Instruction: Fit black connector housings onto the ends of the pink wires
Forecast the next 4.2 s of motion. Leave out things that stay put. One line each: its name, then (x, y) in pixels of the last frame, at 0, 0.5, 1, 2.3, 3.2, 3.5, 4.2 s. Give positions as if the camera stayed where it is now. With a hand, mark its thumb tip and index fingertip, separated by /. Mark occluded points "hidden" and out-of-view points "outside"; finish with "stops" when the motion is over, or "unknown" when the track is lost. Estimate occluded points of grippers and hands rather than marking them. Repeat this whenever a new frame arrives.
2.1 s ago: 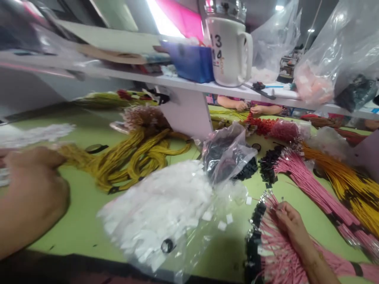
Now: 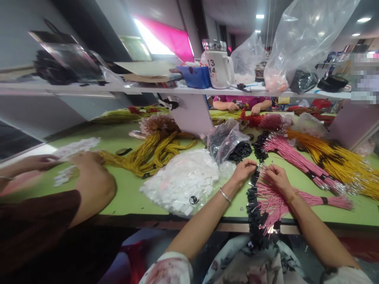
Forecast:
black connector housing: (255, 166) (260, 172) (258, 174) hidden hidden hidden hidden
black connector housing: hidden hidden hidden (246, 162) (257, 173) (258, 175) hidden
left hand: (257, 167)/(256, 165) (260, 173)/(257, 170) (259, 176)/(256, 172) (246, 167)/(249, 162) (258, 176)/(257, 171) (259, 177)/(258, 173) (246, 161)/(249, 161)
right hand: (265, 171)/(272, 175) (267, 173)/(271, 176) (266, 176)/(267, 178) (264, 173)/(269, 176) (262, 173)/(267, 179) (262, 175)/(265, 180) (264, 173)/(266, 171)

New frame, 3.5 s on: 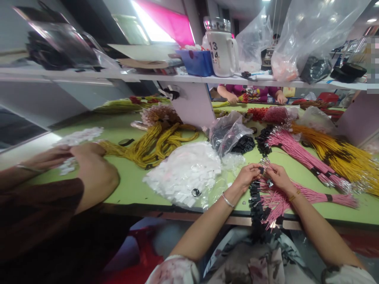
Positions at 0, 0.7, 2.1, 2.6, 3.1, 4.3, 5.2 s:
left hand: (262, 172)/(262, 168) (249, 155)/(252, 156) (259, 169)/(261, 166) (258, 171)/(261, 168) (259, 172)/(261, 171) (260, 167)/(260, 163) (263, 171)/(265, 166)
right hand: (265, 170)/(268, 175) (268, 168)/(269, 166) (267, 168)/(270, 172) (267, 173)/(268, 175) (264, 173)/(266, 176) (267, 166)/(269, 171) (266, 167)/(270, 174)

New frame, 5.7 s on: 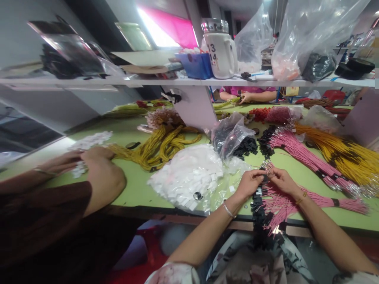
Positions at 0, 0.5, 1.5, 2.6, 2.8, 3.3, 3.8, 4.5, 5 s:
clear bag of white connectors: (188, 177) (189, 176) (188, 167) stops
left hand: (264, 177)/(268, 172) (238, 190)/(240, 178) (243, 161)/(245, 163) (263, 170)/(262, 165) (263, 168)/(261, 167) (263, 174)/(263, 163) (265, 173)/(265, 163) (252, 158)/(255, 154) (245, 156)/(251, 151)
right hand: (268, 174)/(272, 179) (274, 167)/(276, 168) (272, 168)/(275, 170) (269, 170)/(271, 175) (268, 171)/(271, 176) (269, 171)/(273, 176) (267, 174)/(271, 178) (270, 173)/(272, 173) (270, 171)/(272, 173)

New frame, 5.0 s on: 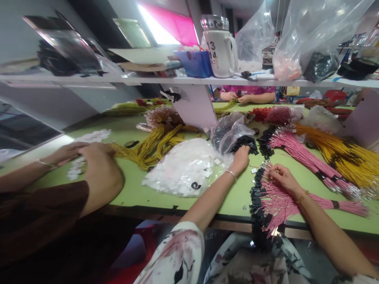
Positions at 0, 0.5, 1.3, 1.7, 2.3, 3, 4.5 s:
black connector housing: hidden (261, 167) (262, 172) (264, 175) hidden hidden hidden
black connector housing: hidden hidden hidden hidden hidden (261, 165) (265, 177)
left hand: (244, 156)/(250, 151) (261, 168)/(261, 165) (262, 173)/(262, 171) (266, 176)/(263, 175) (246, 155)/(249, 155) (261, 165)/(260, 161) (265, 179)/(267, 175)

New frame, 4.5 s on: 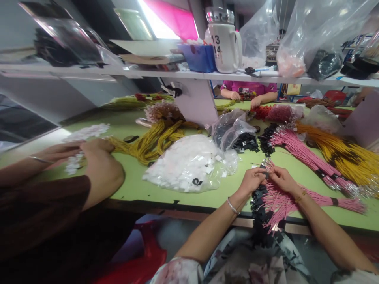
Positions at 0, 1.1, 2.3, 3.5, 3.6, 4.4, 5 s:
left hand: (266, 176)/(268, 172) (253, 158)/(258, 153) (247, 151)/(248, 150) (265, 169)/(264, 166) (265, 170)/(264, 166) (272, 197)/(278, 194) (252, 181)/(254, 181)
right hand: (268, 174)/(271, 178) (273, 167)/(275, 170) (272, 168)/(273, 171) (270, 168)/(272, 174) (270, 169)/(272, 175) (275, 167)/(277, 166) (273, 171)/(273, 171)

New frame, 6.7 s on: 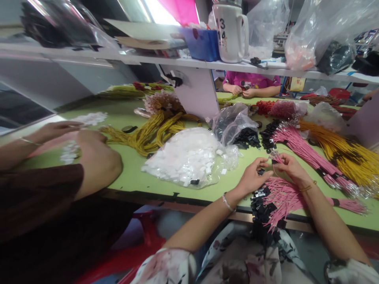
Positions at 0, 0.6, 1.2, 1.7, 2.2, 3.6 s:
left hand: (271, 175)/(269, 163) (279, 203)/(288, 202) (252, 201)/(253, 203) (257, 208)/(258, 197) (261, 180)/(255, 174) (259, 196)/(265, 199)
right hand: (274, 165)/(279, 162) (275, 165)/(280, 165) (268, 170)/(275, 174) (279, 157)/(278, 156) (271, 185)/(276, 186) (272, 178)/(271, 176)

